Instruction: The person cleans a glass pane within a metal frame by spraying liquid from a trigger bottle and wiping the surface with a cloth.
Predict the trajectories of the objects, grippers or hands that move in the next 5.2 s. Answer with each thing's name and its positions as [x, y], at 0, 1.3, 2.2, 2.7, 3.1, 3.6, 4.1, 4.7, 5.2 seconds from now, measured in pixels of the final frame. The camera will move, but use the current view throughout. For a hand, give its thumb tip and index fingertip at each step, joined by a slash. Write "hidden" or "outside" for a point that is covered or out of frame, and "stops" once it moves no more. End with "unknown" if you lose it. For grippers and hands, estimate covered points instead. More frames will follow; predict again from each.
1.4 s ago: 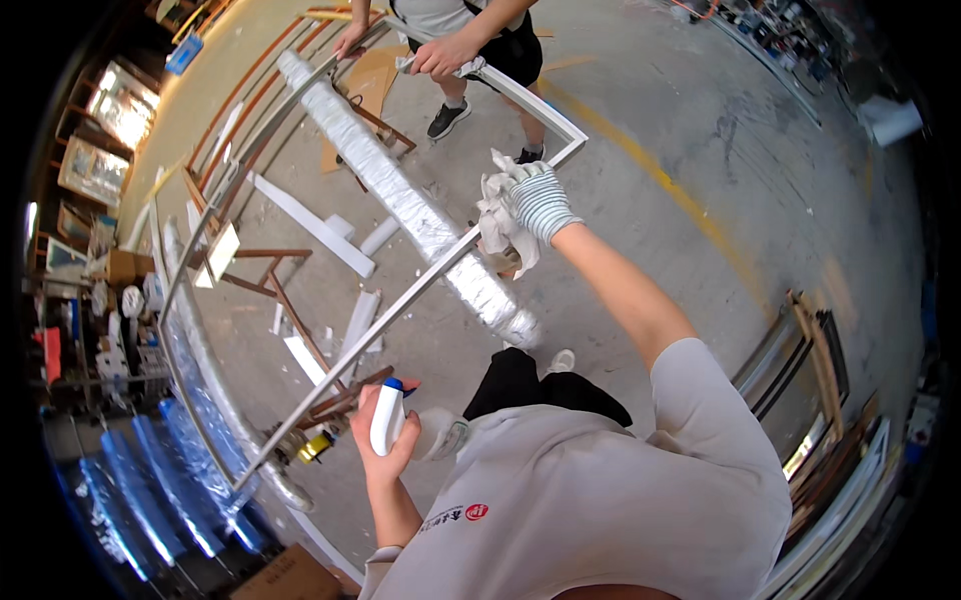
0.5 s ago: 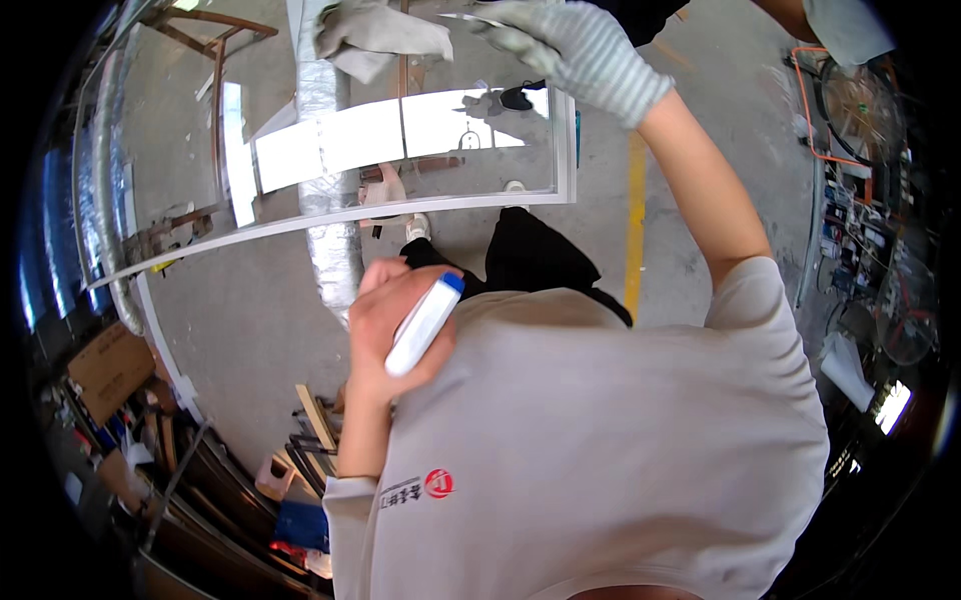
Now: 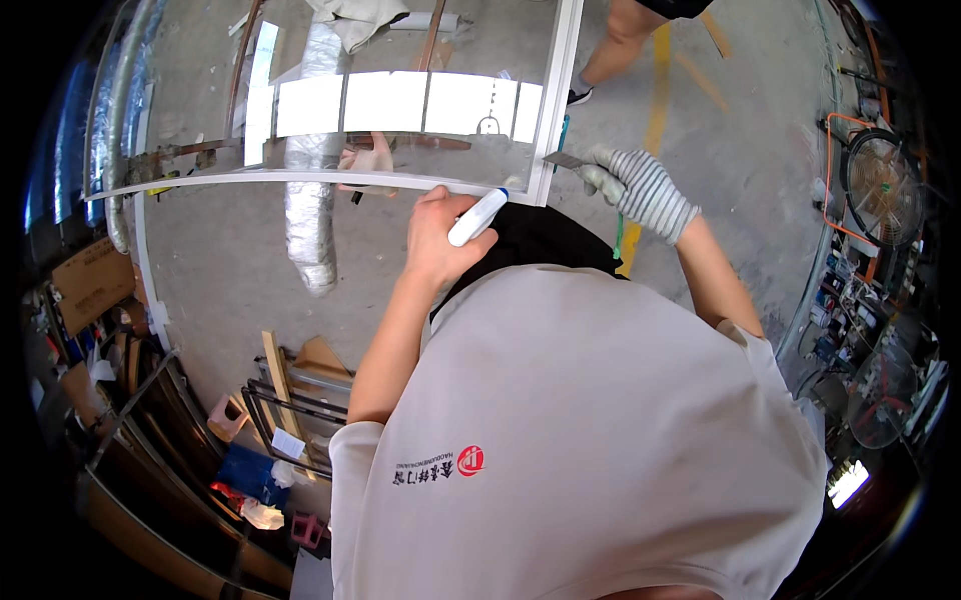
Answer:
white trigger spray bottle with blue nozzle: [476, 219] [475, 281] [473, 275] [478, 274] [475, 270] [474, 272] [475, 273] [477, 279] [479, 282]
metal scraper blade with green cord: [578, 167] [513, 125] [514, 125] [534, 143] [541, 143] [540, 142] [535, 140] [509, 125] [513, 124]
left hand: [482, 232]/[482, 217] [485, 272]/[468, 249] [481, 266]/[465, 242] [488, 264]/[467, 242] [486, 260]/[465, 238] [486, 261]/[465, 241] [487, 263]/[466, 243] stops
right hand: [584, 172]/[586, 173] [528, 163]/[521, 163] [516, 164]/[503, 163] [512, 169]/[508, 168] [521, 170]/[501, 167] [520, 167]/[506, 165] [517, 170]/[519, 166] stops

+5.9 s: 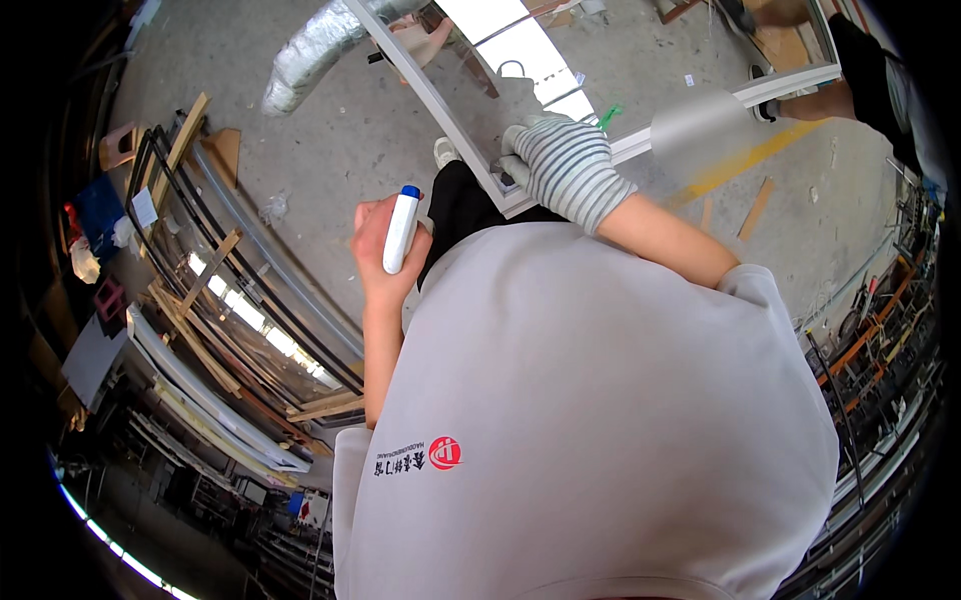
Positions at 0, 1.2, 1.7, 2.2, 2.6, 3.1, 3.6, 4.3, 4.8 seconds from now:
metal scraper blade with green cord: [553, 153] [542, 131] [544, 132] [545, 127] [536, 126] [547, 132] [543, 146] [540, 122] [552, 148]
right hand: [508, 158]/[518, 151] [518, 144]/[514, 139] [502, 153]/[514, 143] [509, 148]/[516, 138] [501, 145]/[507, 136] [508, 147]/[516, 138] [510, 160]/[518, 153] [521, 156]/[520, 143] [524, 173]/[530, 161]

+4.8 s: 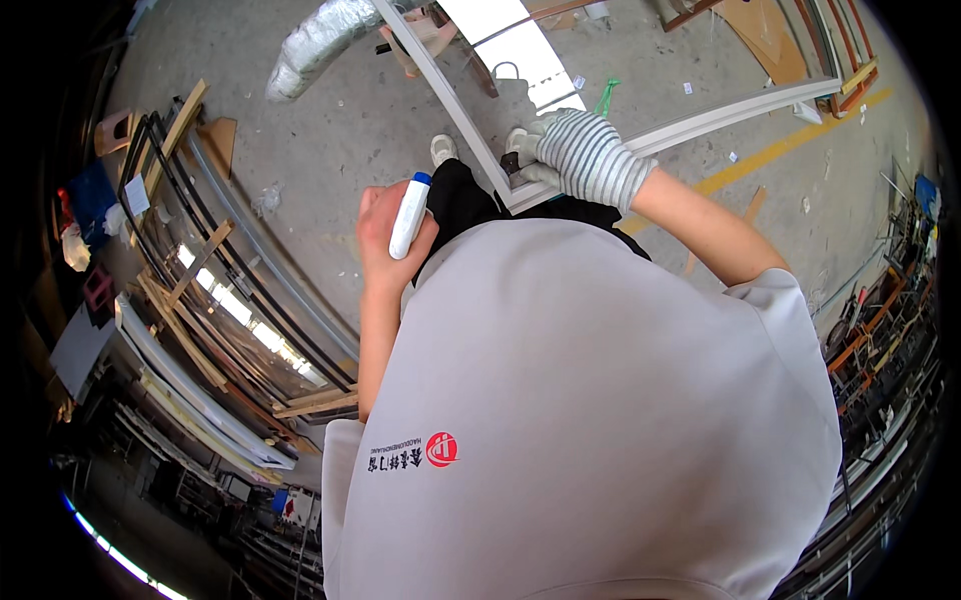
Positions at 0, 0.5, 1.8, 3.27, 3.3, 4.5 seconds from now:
metal scraper blade with green cord: [559, 147] [554, 128] [563, 157] [558, 137] stops
right hand: [530, 170]/[535, 159] [537, 147]/[537, 138] [533, 171]/[544, 167] [522, 170]/[521, 165] [523, 171]/[522, 166] [545, 171]/[538, 163]

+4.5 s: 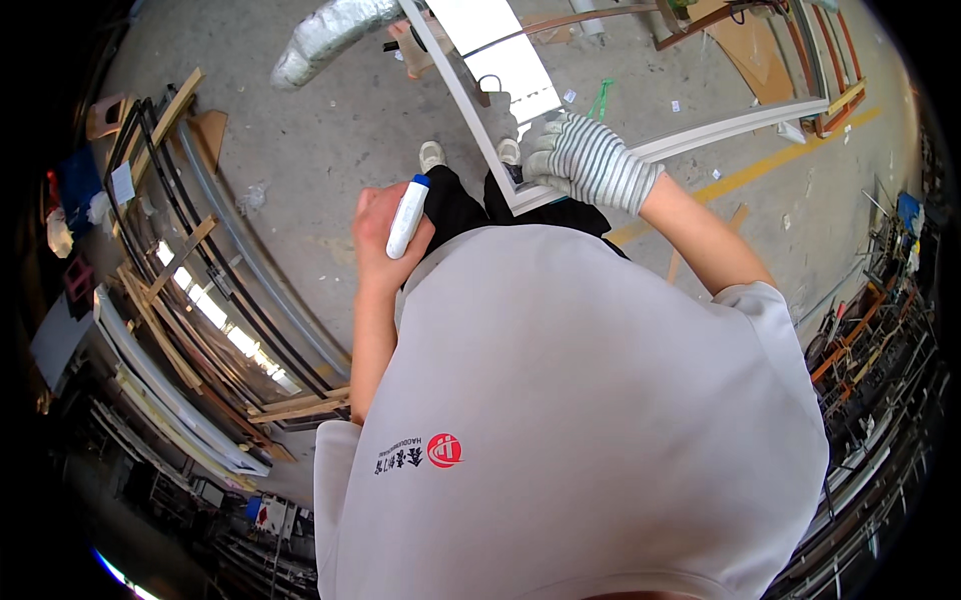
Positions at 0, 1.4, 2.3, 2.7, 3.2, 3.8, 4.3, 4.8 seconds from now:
white trigger spray bottle with blue nozzle: [407, 217] [411, 226] [415, 226] [386, 237] [342, 266] [238, 187] outside outside
metal scraper blade with green cord: [559, 147] [571, 148] [481, 162] [393, 113] [363, 79] [458, 42] [647, 57] outside
left hand: [419, 218]/[418, 188] [423, 224]/[422, 197] [432, 227]/[419, 197] [404, 236]/[389, 211] [361, 259]/[340, 242] [243, 165]/[213, 122] outside outside
right hand: [547, 177]/[541, 169] [577, 148]/[571, 139] [464, 162]/[454, 164] [377, 105]/[369, 109] [351, 55]/[343, 66] [478, 40]/[456, 77] [660, 68]/[645, 57] outside

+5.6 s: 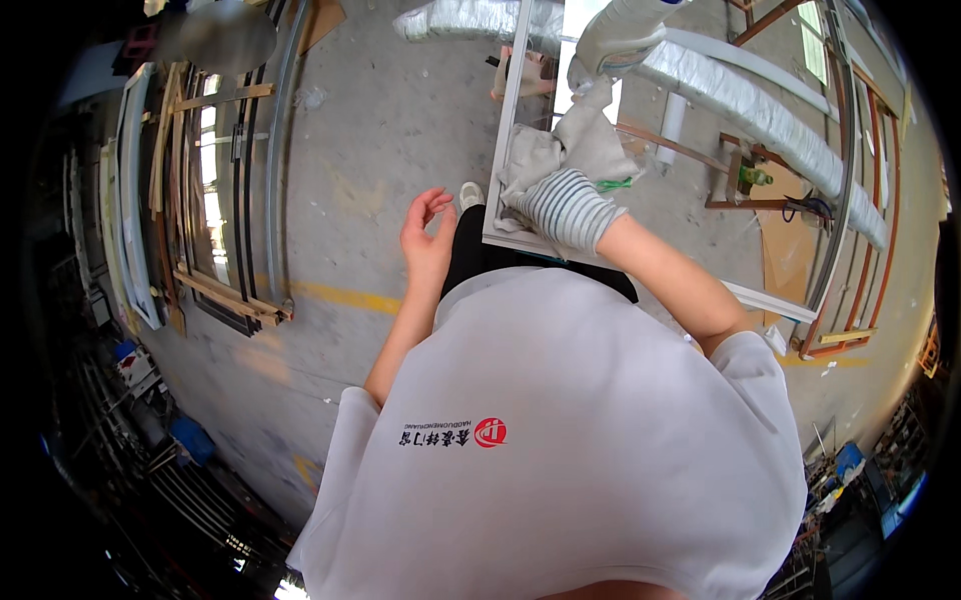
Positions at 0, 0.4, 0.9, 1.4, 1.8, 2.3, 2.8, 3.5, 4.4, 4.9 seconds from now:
off-white cleaning cloth: [571, 150] [629, 170] [637, 174] [649, 176] [650, 166] [645, 166] [650, 170] [646, 161] [589, 162] [591, 160]
metal scraper blade with green cord: [583, 190] [661, 215] [640, 230] [639, 215] [634, 210] [630, 208] [635, 211] [634, 211] [592, 196] [589, 189]
left hand: [449, 207]/[442, 193] [516, 244]/[523, 218] [525, 233]/[525, 218] [517, 231]/[512, 221] [518, 203]/[514, 197] [408, 20]/[415, 16] unknown
right hand: [534, 213]/[530, 203] [605, 218]/[608, 211] [620, 196]/[629, 194] [629, 193]/[637, 195] [628, 190]/[635, 196] [621, 189]/[630, 197] [623, 191]/[630, 198] [621, 191]/[628, 195] [552, 212]/[557, 211] [530, 210]/[545, 207]

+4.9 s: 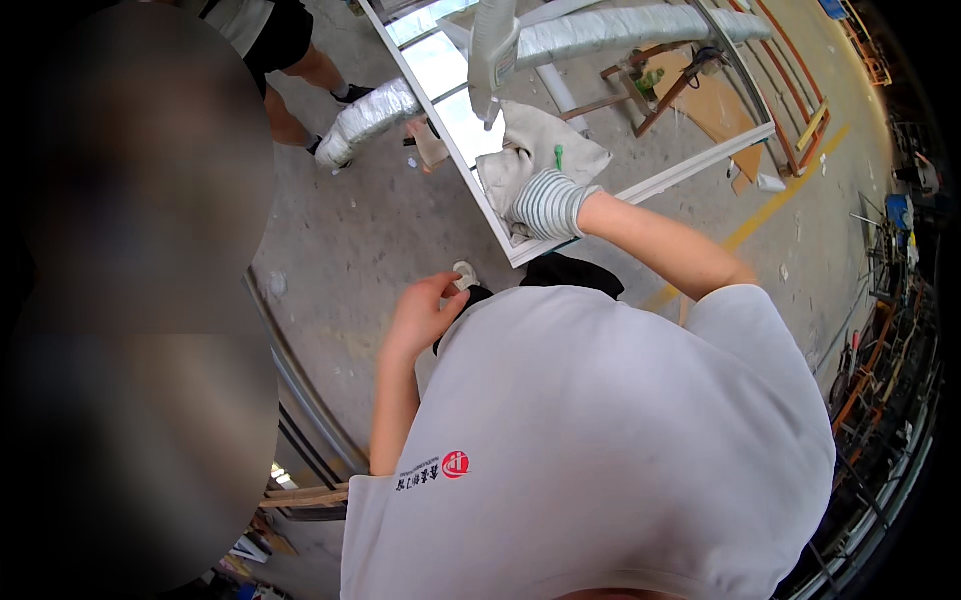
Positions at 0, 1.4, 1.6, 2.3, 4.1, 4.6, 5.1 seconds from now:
off-white cleaning cloth: [538, 154] [539, 152] [540, 154] [536, 152] [538, 160] [557, 145] [539, 161]
metal scraper blade with green cord: [553, 177] [570, 177] [574, 176] [569, 177] [564, 178] [586, 159] [559, 183]
left hand: [464, 297]/[458, 280] [502, 255]/[496, 237] [499, 257]/[493, 236] [501, 244]/[496, 238] unknown
right hand: [526, 226]/[533, 217] [535, 179]/[541, 181] [535, 180]/[542, 180] [530, 181]/[533, 179] [526, 224]/[537, 217] [563, 202]/[571, 193] [519, 235]/[530, 225]

